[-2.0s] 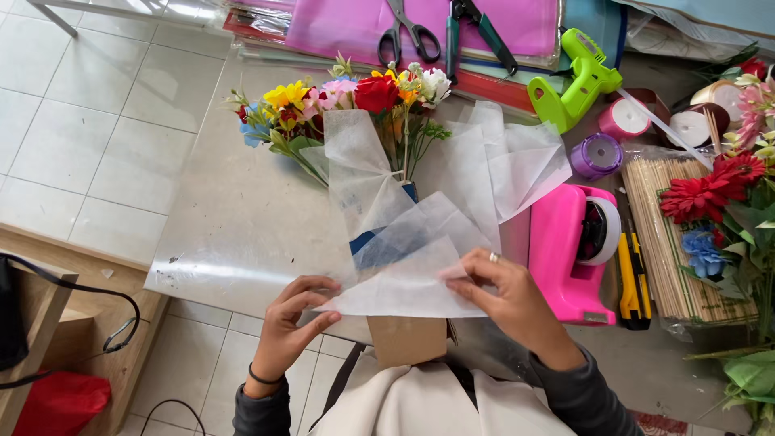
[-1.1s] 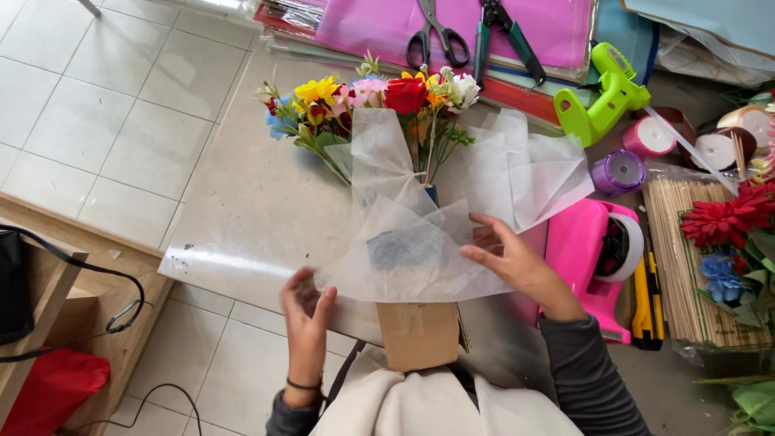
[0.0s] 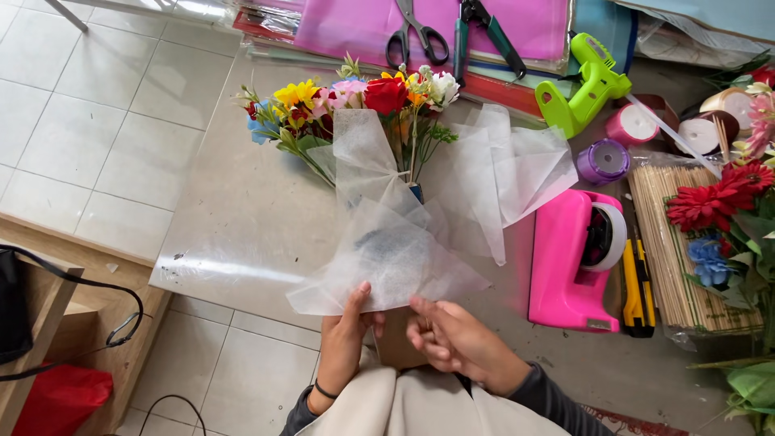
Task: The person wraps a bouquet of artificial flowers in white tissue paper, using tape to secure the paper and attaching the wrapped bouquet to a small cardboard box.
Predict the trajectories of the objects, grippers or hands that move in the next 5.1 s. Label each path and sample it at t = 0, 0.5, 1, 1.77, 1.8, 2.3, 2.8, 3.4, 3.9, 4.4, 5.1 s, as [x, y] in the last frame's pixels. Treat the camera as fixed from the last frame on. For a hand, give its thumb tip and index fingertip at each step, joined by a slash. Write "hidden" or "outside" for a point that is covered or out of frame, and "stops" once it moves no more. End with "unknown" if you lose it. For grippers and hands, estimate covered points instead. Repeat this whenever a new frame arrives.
white tissue paper sheet: [387, 264] [417, 264] [412, 261] [437, 256] [437, 256] [438, 255] [426, 254] [422, 256] [453, 309] [450, 323] [449, 320]
left hand: [365, 286]/[373, 306] [419, 295]/[410, 274] [443, 278]/[433, 259] [466, 288]/[458, 255] [463, 283]/[453, 250] [461, 283]/[459, 272] [469, 287]/[459, 278] [433, 262]/[431, 247] [504, 297]/[508, 289] [507, 294]/[506, 290] [506, 291]/[498, 281]
right hand: [409, 298]/[418, 335] [420, 300]/[431, 337] [464, 308]/[465, 309] [483, 287]/[487, 286] [483, 288]/[487, 287] [483, 287]/[489, 285] [476, 292]/[478, 291] [483, 294]/[482, 284] [507, 306]/[509, 298] [517, 294]/[522, 288] [515, 295]/[518, 284]

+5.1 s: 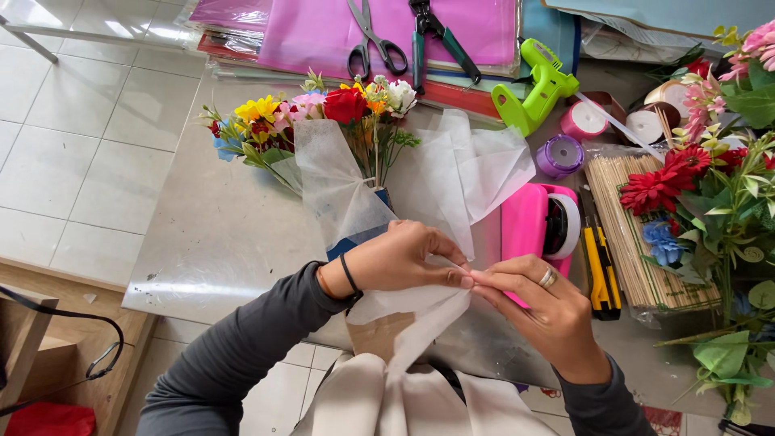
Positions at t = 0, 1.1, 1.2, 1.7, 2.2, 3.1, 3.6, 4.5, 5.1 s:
white tissue paper sheet: [418, 315] [432, 290] [443, 285] [452, 309] [447, 299] [446, 297] [447, 301] [451, 302] [454, 311]
left hand: [469, 283]/[464, 275] [445, 283]/[433, 260] [424, 269]/[393, 258] [502, 284]/[505, 263] [487, 265]/[474, 258] [477, 255]/[468, 255] [478, 257]/[468, 259] [485, 259]/[476, 258] [489, 268]/[477, 271]
right hand: [476, 285]/[477, 274] [487, 274]/[491, 265] [503, 269]/[503, 260] [502, 275]/[506, 264] [556, 258]/[570, 254] [556, 275]/[567, 277] [537, 273]/[547, 273] [568, 267]/[571, 282] [568, 336]/[563, 340]

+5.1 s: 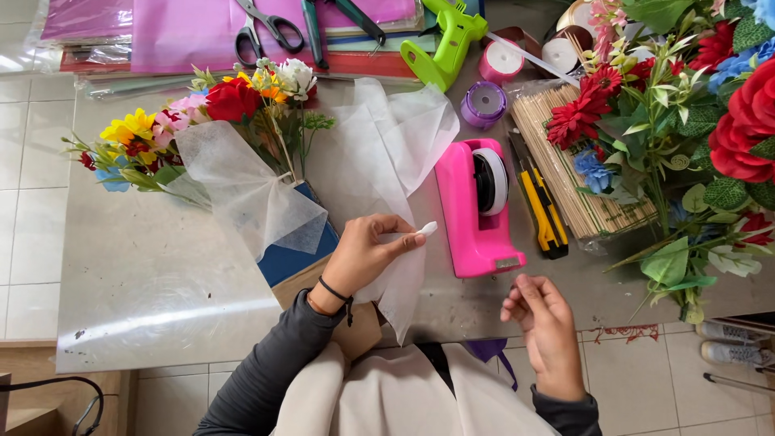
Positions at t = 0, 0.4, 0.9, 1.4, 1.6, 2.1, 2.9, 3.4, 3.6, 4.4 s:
white tissue paper sheet: [401, 288] [407, 306] [412, 316] [412, 310] [394, 315] [384, 323] [409, 341] [451, 319] [443, 272] [423, 334]
left hand: [425, 237]/[417, 242] [435, 253]/[426, 257] [446, 267]/[435, 268] [443, 255]/[440, 261] [446, 266]/[443, 277] [440, 281]/[445, 296] [445, 297]/[446, 306] [461, 294]/[450, 238] [450, 266]/[442, 258] [456, 283]/[448, 266]
right hand: [522, 281]/[519, 286] [460, 280]/[459, 285] [451, 260]/[450, 257] [452, 265]/[450, 255] [458, 271]/[459, 267] [454, 283]/[455, 280] [456, 295]/[450, 266] [453, 265]/[456, 263] [450, 264]/[453, 262] [451, 271]/[457, 272]

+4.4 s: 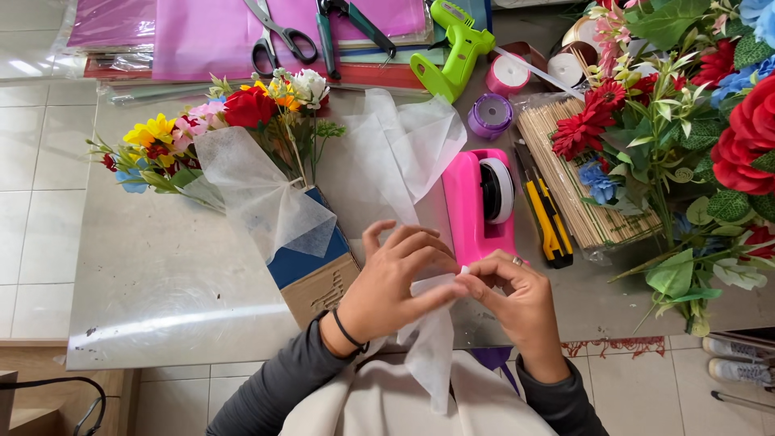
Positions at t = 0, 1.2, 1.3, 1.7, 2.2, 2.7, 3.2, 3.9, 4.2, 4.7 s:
white tissue paper sheet: [430, 339] [395, 334] [406, 335] [433, 339] [408, 381] [391, 371] hidden hidden hidden hidden
white tissue paper fan: [260, 193] [260, 193] [260, 193] [260, 193] [260, 193] [260, 193] [272, 190] [340, 100] [372, 132] [372, 132]
white tissue paper cone: [384, 160] [384, 160] [384, 160] [384, 160] [384, 160] [384, 160] [390, 167] [446, 232] [499, 228] [358, 220]
left hand: [464, 290]/[456, 272] [456, 303]/[452, 319] [453, 289]/[459, 297] [451, 285]/[439, 285] [443, 348]/[450, 362] [403, 311]/[402, 335] [295, 199]/[282, 161] [406, 160]/[394, 95] [496, 269]/[491, 242] [311, 184]/[328, 184]
right hand: [458, 278]/[464, 280] [464, 303]/[456, 296] [463, 287]/[466, 289] [453, 276]/[455, 281] [442, 331]/[446, 333] [411, 300]/[411, 308] [411, 232]/[425, 201] [540, 235]/[538, 206] [540, 290]/[531, 227] [409, 207]/[380, 179]

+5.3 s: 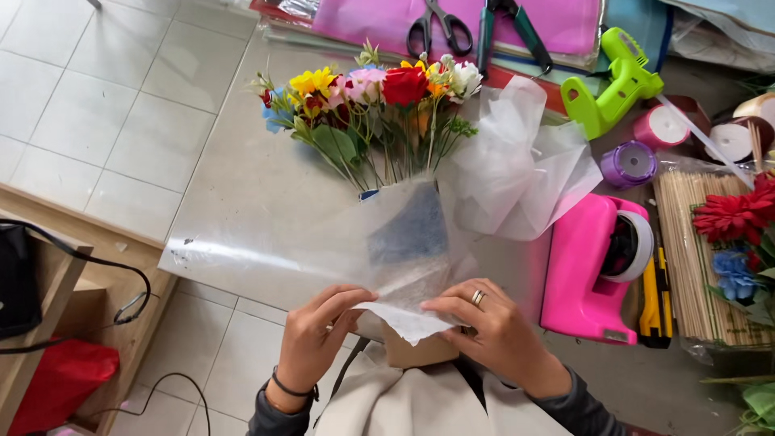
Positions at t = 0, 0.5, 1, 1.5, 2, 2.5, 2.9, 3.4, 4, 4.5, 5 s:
white tissue paper cone: [406, 272] [411, 253] [406, 250] [404, 250] [406, 252] [462, 248] [501, 255] [499, 273] [495, 277] [542, 279] [541, 270]
left hand: [350, 303]/[372, 299] [351, 261]/[345, 261] [346, 262]/[328, 269] [374, 263]/[372, 285] [399, 271]/[396, 269] [488, 276]/[472, 328] [538, 315]/[534, 277] [552, 297]/[546, 292] [554, 310]/[550, 284] [557, 309]/[550, 317] [563, 313]/[552, 302]
right hand: [438, 324]/[427, 304] [455, 246]/[459, 268] [453, 241]/[465, 265] [427, 292]/[401, 328] [429, 276]/[424, 302] [472, 292]/[462, 328] [509, 313]/[514, 307] [560, 319]/[580, 311] [551, 316]/[555, 309] [580, 311]/[587, 311] [566, 303]/[567, 301]

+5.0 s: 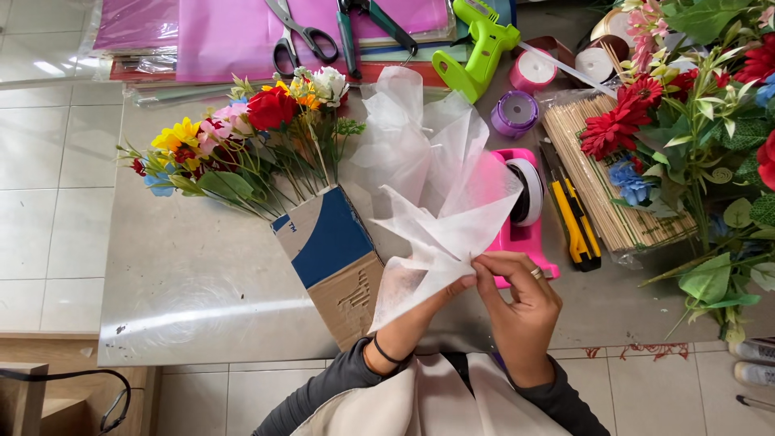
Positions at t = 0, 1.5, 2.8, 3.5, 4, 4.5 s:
white tissue paper cone: [442, 242] [432, 235] [465, 331] [459, 323] [466, 285] [459, 340]
left hand: [472, 275]/[463, 268] [456, 266]/[454, 259] [490, 299]/[491, 285] [485, 316]/[486, 295] [476, 289]/[492, 220] [496, 313]/[474, 304]
right hand: [478, 264]/[477, 262] [462, 276]/[466, 268] [501, 293]/[497, 279] [501, 284]/[501, 280] [511, 289]/[516, 285] [505, 311]/[503, 298]

